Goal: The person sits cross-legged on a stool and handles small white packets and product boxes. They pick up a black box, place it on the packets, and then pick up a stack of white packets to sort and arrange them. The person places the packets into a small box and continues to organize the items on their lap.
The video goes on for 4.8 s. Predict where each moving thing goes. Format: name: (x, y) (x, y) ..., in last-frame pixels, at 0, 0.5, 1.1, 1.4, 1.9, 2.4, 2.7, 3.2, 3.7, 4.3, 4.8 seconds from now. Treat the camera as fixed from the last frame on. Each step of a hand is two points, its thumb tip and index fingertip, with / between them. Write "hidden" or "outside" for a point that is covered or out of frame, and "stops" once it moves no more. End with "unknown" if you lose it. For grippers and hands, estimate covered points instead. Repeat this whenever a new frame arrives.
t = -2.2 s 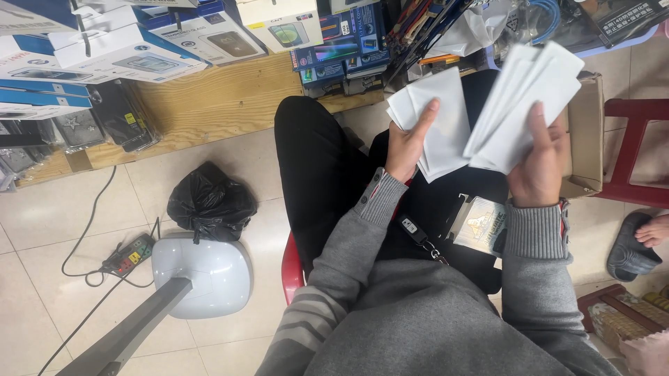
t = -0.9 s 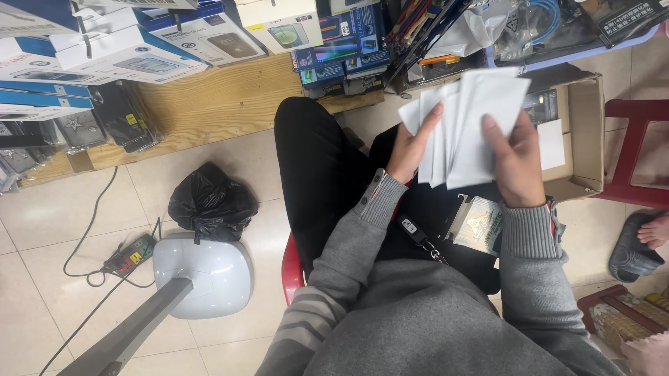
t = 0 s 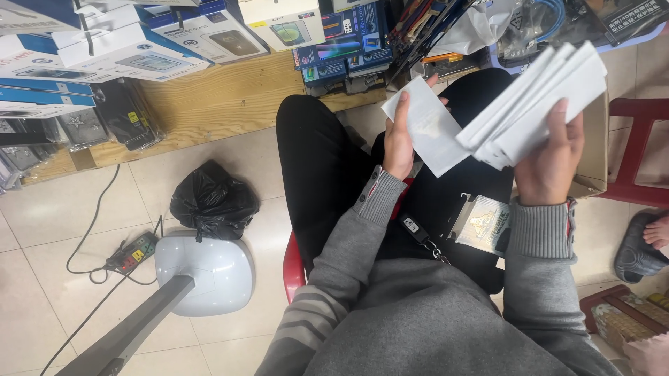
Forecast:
stack of white packets: (507, 113) (447, 140) (413, 128) (433, 138) (441, 141) (506, 108) (503, 102) (415, 119) (412, 127) (429, 130) (437, 137)
holographic anti-static product box: (484, 225) (484, 225) (484, 225) (484, 225) (484, 225) (484, 225) (484, 225) (484, 225) (492, 205) (489, 188) (490, 187)
left hand: (407, 92)/(436, 82) (434, 109)/(452, 105) (399, 96)/(409, 74) (417, 96)/(453, 97) (437, 111)/(455, 93) (468, 138)/(473, 109) (479, 189)/(465, 80) (423, 119)/(417, 91) (399, 109)/(421, 82) (427, 109)/(438, 95) (446, 123)/(454, 107)
right hand: (560, 99)/(557, 85) (463, 128)/(466, 96) (426, 198)/(428, 134) (428, 187)/(438, 126) (448, 149)/(439, 152) (531, 108)/(529, 88) (531, 104)/(511, 97) (473, 171)/(473, 153) (468, 228)/(493, 160) (460, 213)/(492, 138) (456, 212)/(489, 136)

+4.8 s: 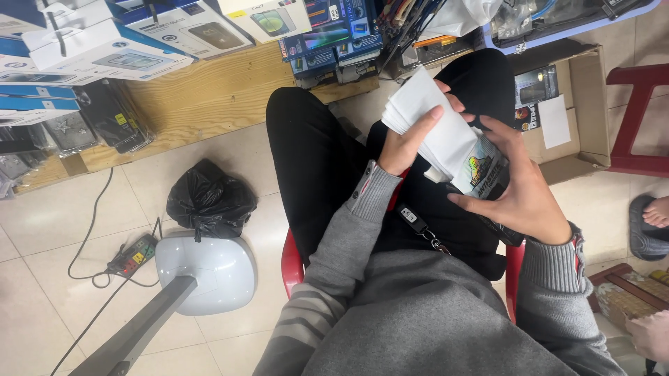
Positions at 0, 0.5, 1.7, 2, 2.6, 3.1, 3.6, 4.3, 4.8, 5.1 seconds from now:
holographic anti-static product box: (486, 173) (491, 169) (501, 137) (500, 138) (492, 143) (496, 137) (498, 138) (496, 140) (494, 140) (492, 145)
left hand: (440, 109)/(448, 91) (446, 116)/(448, 86) (465, 120)/(478, 96) (469, 128)/(482, 104) (453, 117)/(462, 118) (472, 134)/(485, 110) (466, 128)/(485, 110) (471, 136)/(488, 117) (463, 124)/(489, 102) (467, 135)/(489, 108)
right hand: (454, 200)/(485, 120) (458, 191)/(489, 118) (465, 145)/(529, 88) (463, 144)/(521, 99) (453, 159)/(498, 109) (459, 146)/(536, 101) (456, 147)/(525, 104) (457, 143)/(511, 104) (456, 150)/(518, 105) (451, 163)/(511, 109)

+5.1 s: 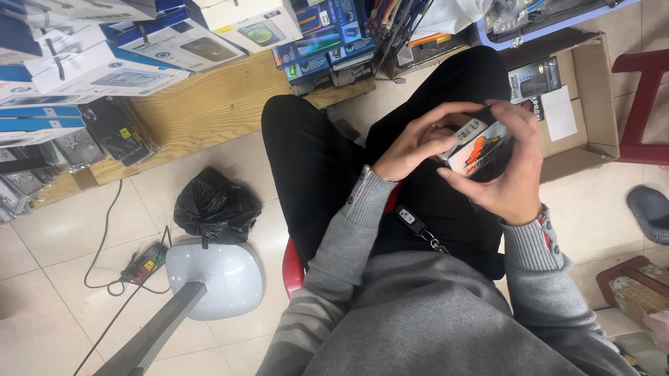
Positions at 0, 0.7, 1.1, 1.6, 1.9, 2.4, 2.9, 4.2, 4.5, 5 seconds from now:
holographic anti-static product box: (480, 147) (491, 103) (574, 122) (572, 135) (549, 132) (508, 123) (515, 115) stops
holographic anti-static product box: hidden hidden hidden outside outside outside outside (499, 99) (378, 152) (344, 161)
left hand: (456, 138)/(477, 109) (452, 106)/(455, 81) (565, 147)/(558, 93) (556, 138)/(567, 121) (551, 134)/(561, 123) (547, 134)/(561, 121) (546, 141)/(557, 131) (426, 137)/(432, 114) (347, 159)/(358, 118) (313, 174)/(328, 140)
right hand: (442, 167)/(497, 111) (562, 127)/(560, 106) (602, 123)/(579, 119) (596, 137)/(575, 133) (563, 133)/(562, 133) (490, 127)/(511, 129) (523, 101)/(523, 100) (545, 138)/(522, 126) (440, 164)/(416, 155) (404, 170)/(391, 162)

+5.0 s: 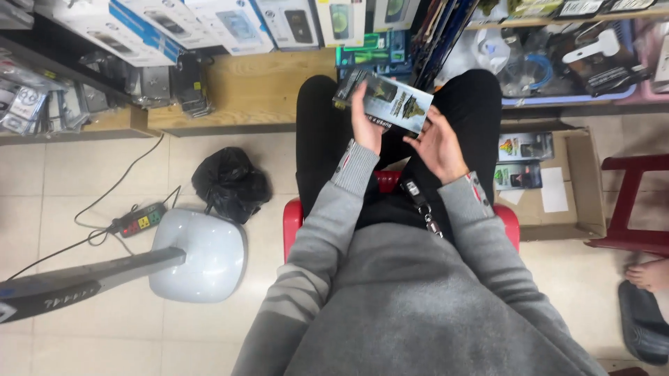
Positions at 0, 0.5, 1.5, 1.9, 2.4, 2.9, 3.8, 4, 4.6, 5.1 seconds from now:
holographic anti-static product box: (384, 102) (387, 97) (407, 92) (364, 76) (335, 78) (376, 107) (393, 117) (406, 137) (406, 97) (411, 90)
thin stack of white packets: hidden hidden hidden (422, 111) (430, 114) (439, 102) (425, 101) (418, 97) (372, 102) (367, 100)
left hand: (366, 77)/(378, 77) (380, 87)/(375, 73) (426, 95)/(399, 58) (358, 69)/(350, 36) (299, 50)/(310, 41) (365, 81)/(363, 90) (384, 104)/(393, 95) (401, 131)/(399, 100) (383, 89)/(385, 91) (368, 80)/(376, 81)
right hand: (429, 111)/(420, 106) (424, 116)/(424, 111) (433, 105)/(418, 106) (436, 108)/(425, 104) (441, 102)/(430, 106) (442, 106)/(429, 101) (446, 103)/(440, 95) (444, 105)/(444, 94) (436, 104)/(437, 97) (427, 105)/(432, 100)

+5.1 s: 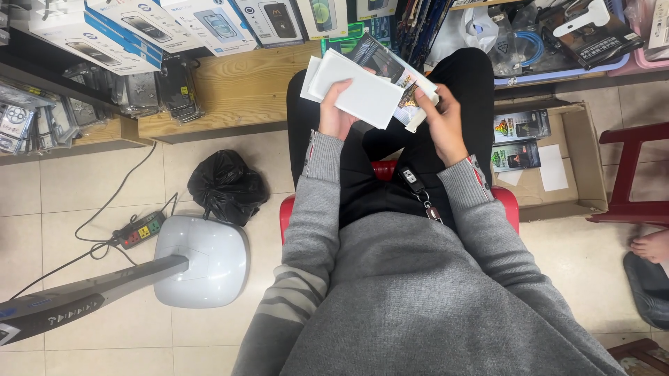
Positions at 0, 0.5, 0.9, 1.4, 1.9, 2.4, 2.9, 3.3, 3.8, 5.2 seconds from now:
holographic anti-static product box: (395, 75) (410, 69) (369, 64) (350, 42) (360, 51) stops
thin stack of white packets: (352, 90) (316, 85) (314, 86) (321, 84) (329, 89) (371, 104) (374, 105) (367, 100) (377, 99) (399, 124)
left hand: (352, 69)/(361, 69) (309, 77)/(319, 59) (303, 79)/(313, 62) (308, 75)/(323, 60) (323, 73)/(335, 69) (387, 83)/(381, 98) (391, 87)/(383, 100) (385, 85)/(371, 100) (380, 74)/(380, 85) (407, 123)/(399, 118)
right hand: (415, 90)/(419, 85) (440, 81)/(444, 84) (391, 73)/(397, 78) (367, 76)/(384, 72) (377, 90)/(390, 81) (383, 108)/(388, 91) (386, 105)/(386, 82) (368, 135)/(369, 98) (380, 116)/(386, 89) (434, 78)/(432, 83)

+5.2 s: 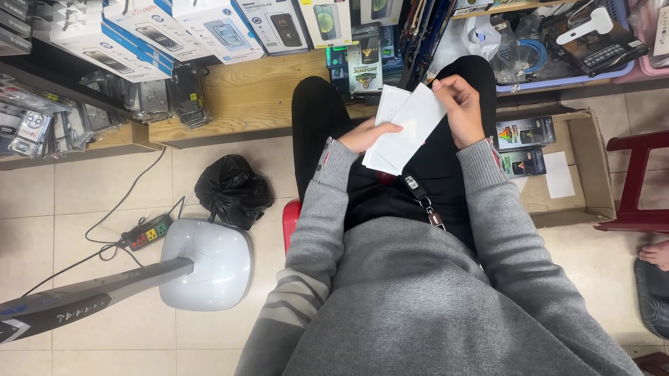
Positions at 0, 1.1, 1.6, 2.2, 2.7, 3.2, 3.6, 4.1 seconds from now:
thin stack of white packets: (402, 128) (397, 124) (397, 127) (399, 126) (392, 123) (395, 136) (395, 134) (388, 129)
black screen protector with gold logo: hidden hidden hidden (445, 74) (447, 76) (427, 84) (424, 82) (408, 69)
left hand: (410, 127)/(402, 123) (424, 125)/(417, 122) (431, 127)/(416, 125) (411, 124)/(405, 121) (398, 112)/(376, 71) (394, 102)/(405, 115) (397, 109)/(404, 107) (391, 98)/(397, 98)
right hand: (437, 84)/(435, 89) (437, 81)/(424, 87) (427, 91)/(426, 88) (461, 70)/(460, 81) (475, 66)/(477, 83) (453, 74)/(457, 93) (447, 76)/(462, 49) (402, 112)/(399, 78)

